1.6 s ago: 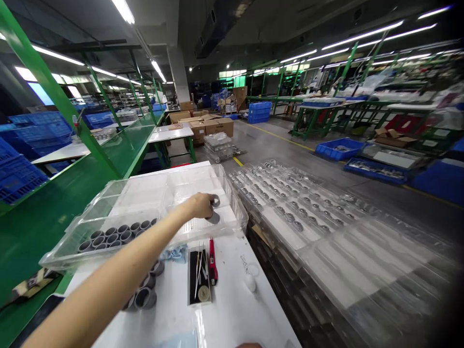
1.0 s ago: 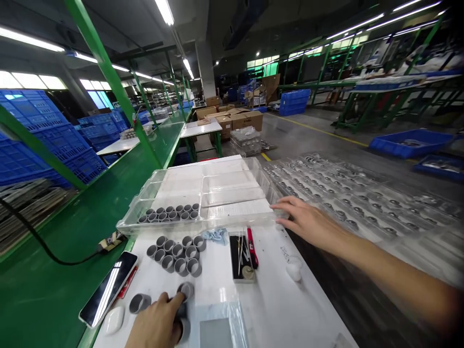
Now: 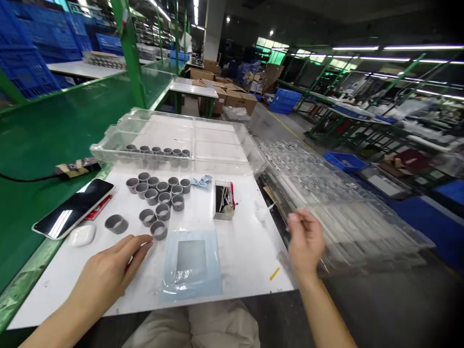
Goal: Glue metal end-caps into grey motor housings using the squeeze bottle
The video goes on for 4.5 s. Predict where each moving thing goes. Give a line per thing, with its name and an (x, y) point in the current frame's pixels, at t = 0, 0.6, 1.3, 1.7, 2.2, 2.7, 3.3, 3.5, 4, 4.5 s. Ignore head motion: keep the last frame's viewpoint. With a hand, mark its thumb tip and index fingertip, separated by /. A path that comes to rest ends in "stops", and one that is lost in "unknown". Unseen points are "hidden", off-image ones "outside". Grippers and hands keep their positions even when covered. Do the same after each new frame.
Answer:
grey motor housing: (159, 230) (162, 249) (174, 283) (172, 280) stops
white glue squeeze bottle: (262, 213) (276, 236) (257, 280) (243, 279) (225, 279) (223, 277) (225, 278) (223, 276) (223, 275) (231, 283)
clear plastic tray: (326, 198) (286, 207) stops
left hand: (150, 248)/(152, 241) (161, 254)/(158, 257) (173, 295)/(172, 278) (169, 280)/(166, 267) (169, 281)/(165, 269) (169, 282)/(165, 269) (164, 291)/(168, 272) stops
right hand: (294, 215)/(298, 207) (267, 237)/(271, 222) (243, 273)/(238, 265) unknown

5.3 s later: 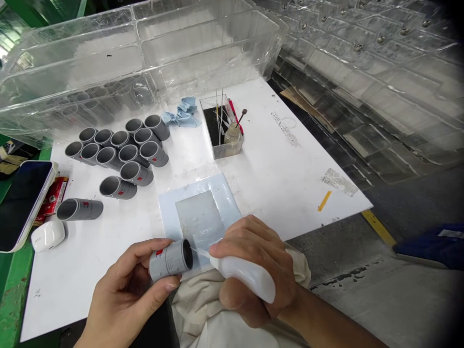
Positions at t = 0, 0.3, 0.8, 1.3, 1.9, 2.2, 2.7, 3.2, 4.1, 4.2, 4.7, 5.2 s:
white glue squeeze bottle: (245, 275) (249, 274) (245, 265) (248, 265) (253, 258) (253, 259) (267, 246) (255, 248) (251, 247) (254, 246) (261, 242) (253, 242)
left hand: (175, 269)/(166, 243) (174, 268)/(164, 244) (173, 275)/(169, 257) (168, 278)/(167, 267) (165, 279)/(172, 277) (165, 276)/(174, 277) (171, 273)/(168, 242) (171, 273)/(163, 264) (169, 279)/(161, 273) (168, 278)/(160, 268) (168, 275)/(167, 267) (168, 282)/(170, 280)
right hand: (219, 299)/(213, 255) (227, 297)/(216, 260) (216, 275)/(214, 251) (221, 277)/(215, 257) (231, 266)/(219, 249) (235, 268)/(222, 255) (252, 257)/(231, 249) (244, 257)/(223, 243) (232, 254)/(220, 251) (238, 251)/(220, 251) (248, 246)/(227, 251) (240, 247)/(221, 248)

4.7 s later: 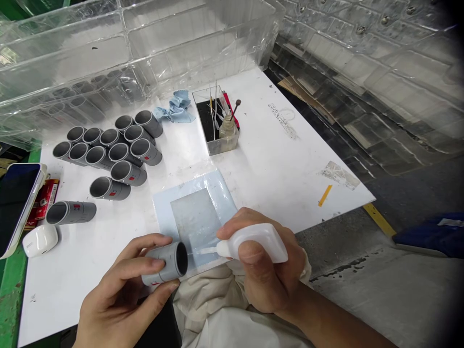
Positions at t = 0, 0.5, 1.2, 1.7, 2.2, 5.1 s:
white glue squeeze bottle: (257, 243) (249, 243) (246, 244) (246, 245) (246, 248) (259, 117)
left hand: (164, 277)/(161, 269) (164, 284)/(164, 283) (162, 282)/(164, 285) (162, 283)/(166, 304) (161, 283)/(164, 304) unknown
right hand: (242, 249)/(221, 253) (233, 250)/(215, 249) (231, 247)/(215, 247) (229, 251)/(214, 259) (226, 259)/(215, 265) (298, 197)/(279, 185)

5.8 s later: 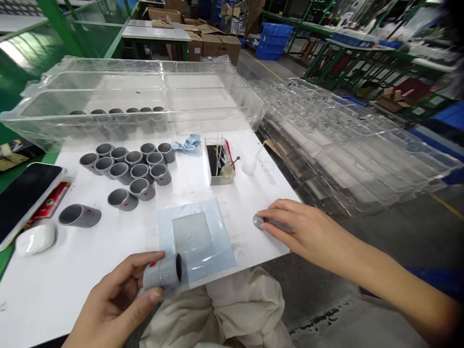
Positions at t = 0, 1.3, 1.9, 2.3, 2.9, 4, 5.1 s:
grey motor housing: (162, 273) (160, 273) (161, 262) (165, 244) (177, 245) (179, 248) (177, 268)
round metal end-cap: (258, 220) (180, 267) (181, 255) (184, 243) (178, 246) (179, 249) hidden
thin metal rod tool with dark knob: (234, 161) (234, 161) (234, 161) (234, 161) (234, 161) (192, 236) (291, 181)
left hand: (160, 278)/(159, 256) (158, 279)/(159, 256) (160, 268)/(158, 245) (167, 249)/(154, 221) (180, 251)/(177, 229) (184, 260)/(182, 232) (185, 275)/(186, 252)
right hand: (266, 225)/(257, 217) (188, 277)/(177, 258) (186, 259)/(180, 246) (201, 250)/(180, 241) (236, 163)/(238, 154) (188, 237)/(180, 235) (269, 189)/(262, 176)

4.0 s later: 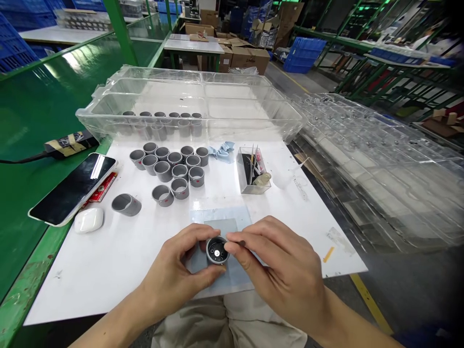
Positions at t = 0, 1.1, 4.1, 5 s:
grey motor housing: (217, 251) (214, 272) hidden hidden
grey motor housing: (126, 205) (126, 205) (126, 205) (203, 261)
white glue squeeze bottle: (283, 179) (283, 179) (314, 191) (333, 266)
thin metal rod tool with dark knob: (236, 243) (372, 205) (270, 173) (270, 173)
left hand: (219, 265)/(222, 237) (219, 280)/(226, 257) (104, 240)/(104, 215) (208, 262)/(205, 243)
right hand: (234, 243)/(228, 239) (343, 209)/(348, 196) (308, 189)/(302, 185) (316, 260)/(300, 250)

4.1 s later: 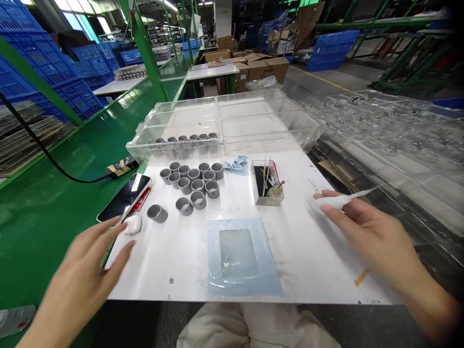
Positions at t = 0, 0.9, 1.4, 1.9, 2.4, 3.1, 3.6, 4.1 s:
grey motor housing: (157, 214) (221, 266) (226, 270) (226, 270) (226, 271) (226, 271) (226, 271) (223, 274)
white glue squeeze bottle: (332, 203) (347, 284) (301, 288) (295, 285) (308, 289) (297, 285) (299, 289) (311, 288)
left hand: (142, 240)/(142, 221) (220, 267)/(219, 251) (224, 264)/(220, 257) (225, 264)/(221, 258) (224, 267)/(219, 257) (224, 268)/(219, 257) (225, 268)/(219, 257) (218, 284)/(213, 269)
right hand: (323, 202)/(318, 197) (327, 275)/(310, 264) (293, 287)/(274, 273) (283, 279)/(270, 269) (303, 288)/(281, 270) (285, 281)/(273, 270) (294, 285)/(271, 275) (304, 290)/(280, 268)

